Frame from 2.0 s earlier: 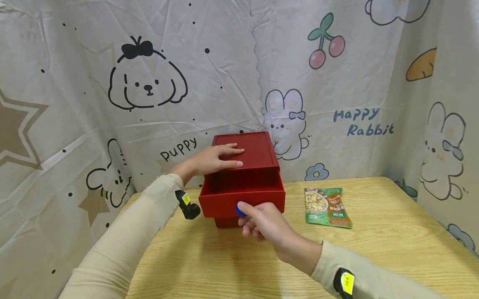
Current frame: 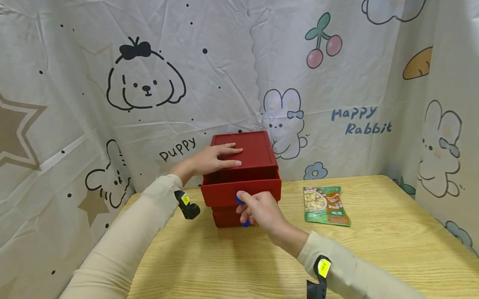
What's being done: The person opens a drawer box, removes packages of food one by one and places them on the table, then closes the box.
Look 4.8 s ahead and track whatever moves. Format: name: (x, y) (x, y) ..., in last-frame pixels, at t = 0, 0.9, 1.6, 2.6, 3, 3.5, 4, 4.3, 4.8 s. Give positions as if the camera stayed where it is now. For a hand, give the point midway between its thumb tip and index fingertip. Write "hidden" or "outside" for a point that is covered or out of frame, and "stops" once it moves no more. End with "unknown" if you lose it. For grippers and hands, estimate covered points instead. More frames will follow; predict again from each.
red drawer with blue knob: (240, 188) (241, 178) stops
red drawer with blue knob: (228, 209) (228, 209) (228, 209) (228, 209) (228, 209) (228, 209) (228, 209) (228, 209) (239, 199)
right hand: (238, 202) (238, 190) (238, 187) (236, 186) (237, 187) (241, 195) (243, 200) (242, 207) (238, 202)

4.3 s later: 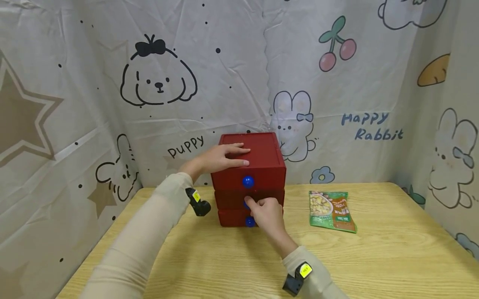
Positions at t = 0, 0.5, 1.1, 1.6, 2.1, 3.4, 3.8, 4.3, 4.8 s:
right hand: (249, 206) (244, 202) (243, 204) (243, 206) (244, 209) (244, 213) (244, 214) stops

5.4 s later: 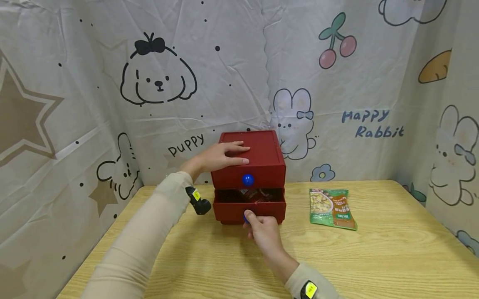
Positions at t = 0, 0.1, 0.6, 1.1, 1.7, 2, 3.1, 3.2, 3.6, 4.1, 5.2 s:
red drawer with blue knob: (249, 206) (249, 206) (249, 207) (249, 209) (249, 213) (249, 214) (249, 222) (249, 223) (249, 226) (248, 229) (247, 235)
right hand: (244, 218) (244, 218) (244, 220) (244, 222) (244, 227) (245, 230) (245, 240) (245, 241) (246, 245) (245, 250) (245, 261)

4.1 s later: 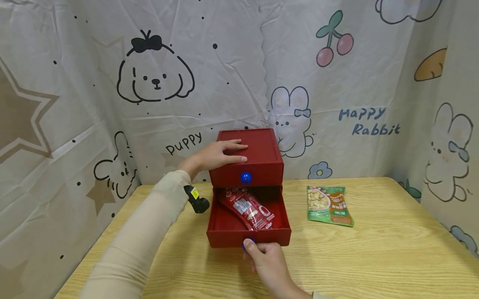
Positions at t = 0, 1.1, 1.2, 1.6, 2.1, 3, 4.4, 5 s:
right hand: (244, 248) (245, 258) (245, 258) (245, 260) (245, 269) (249, 215) (237, 209) (240, 211)

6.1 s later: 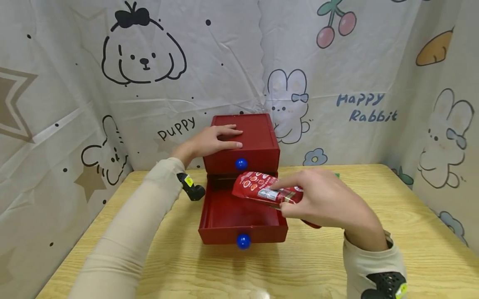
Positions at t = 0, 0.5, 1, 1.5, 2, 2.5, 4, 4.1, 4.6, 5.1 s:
red spouted food pouch: (272, 193) (309, 176) (325, 161) (335, 160) (350, 152) (362, 171) (363, 179) (357, 175) (371, 189) (371, 189)
right hand: (274, 197) (312, 179) (327, 163) (336, 163) (350, 158) (359, 175) (355, 179) (346, 175) (295, 213) (288, 231)

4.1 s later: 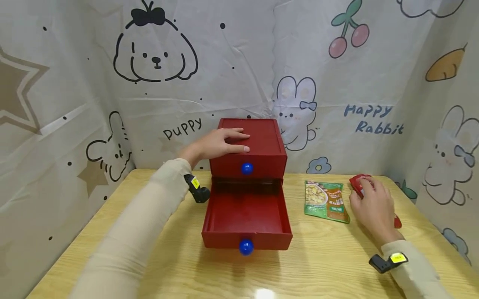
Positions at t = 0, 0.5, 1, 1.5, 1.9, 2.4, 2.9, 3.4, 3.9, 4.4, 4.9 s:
red drawer with blue knob: (247, 218) (247, 218) (247, 218) (247, 218) (247, 218) (245, 218) (247, 218) (247, 216) (248, 214) (248, 212) (249, 209)
red spouted food pouch: (362, 185) (378, 202) stops
right hand: (351, 184) (301, 221) (293, 238) (252, 278) (232, 258) (235, 247) (239, 245) (240, 243) (241, 238) (242, 234) (244, 229)

